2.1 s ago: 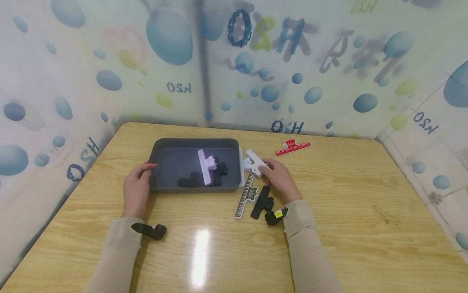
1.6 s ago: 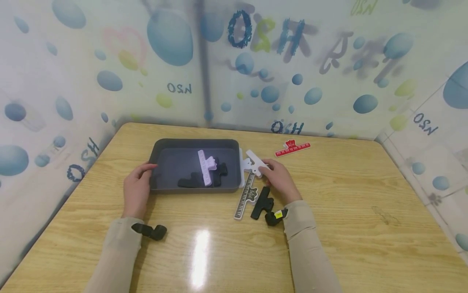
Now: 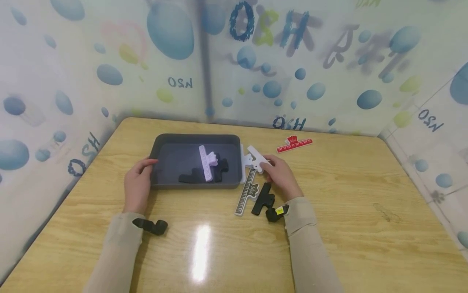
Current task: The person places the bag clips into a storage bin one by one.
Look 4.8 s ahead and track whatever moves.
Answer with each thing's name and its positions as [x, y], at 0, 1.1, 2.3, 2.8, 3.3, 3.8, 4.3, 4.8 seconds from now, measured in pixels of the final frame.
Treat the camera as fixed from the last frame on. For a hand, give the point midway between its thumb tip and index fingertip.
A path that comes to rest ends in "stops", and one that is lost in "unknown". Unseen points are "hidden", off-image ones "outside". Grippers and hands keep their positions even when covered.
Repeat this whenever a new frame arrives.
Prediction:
white bag clip with black piano-key face: [258, 158] [258, 158] [258, 158] [260, 155] [267, 141] [257, 140] [245, 145] [229, 154]
right hand: [257, 160] [257, 159] [257, 159] [260, 157] [267, 142] [253, 142] [244, 144] [230, 149]

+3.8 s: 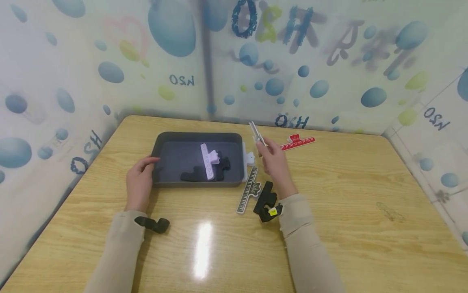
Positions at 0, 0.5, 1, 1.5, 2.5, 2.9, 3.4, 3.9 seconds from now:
white bag clip with black piano-key face: [259, 138] [247, 144] [231, 152] [218, 161] stops
right hand: [255, 140] [246, 142] [232, 148] [231, 151] [276, 137] [293, 131] [287, 139] [295, 143]

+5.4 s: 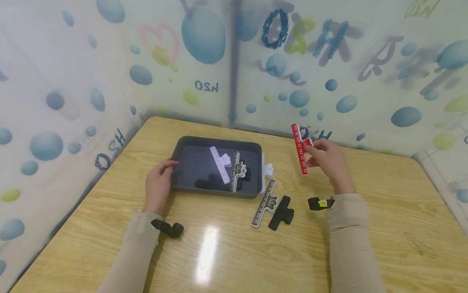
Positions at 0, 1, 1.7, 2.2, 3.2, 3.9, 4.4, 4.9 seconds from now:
white bag clip with red piano-key face: [301, 148] [255, 160] [249, 171] stops
black bag clip: [282, 213] [282, 213] [282, 213] [282, 213] [284, 215] [285, 212] [290, 211] [292, 198]
right hand: [303, 147] [256, 158] [267, 159] [281, 171] [285, 209] [282, 205] [283, 198] [290, 187]

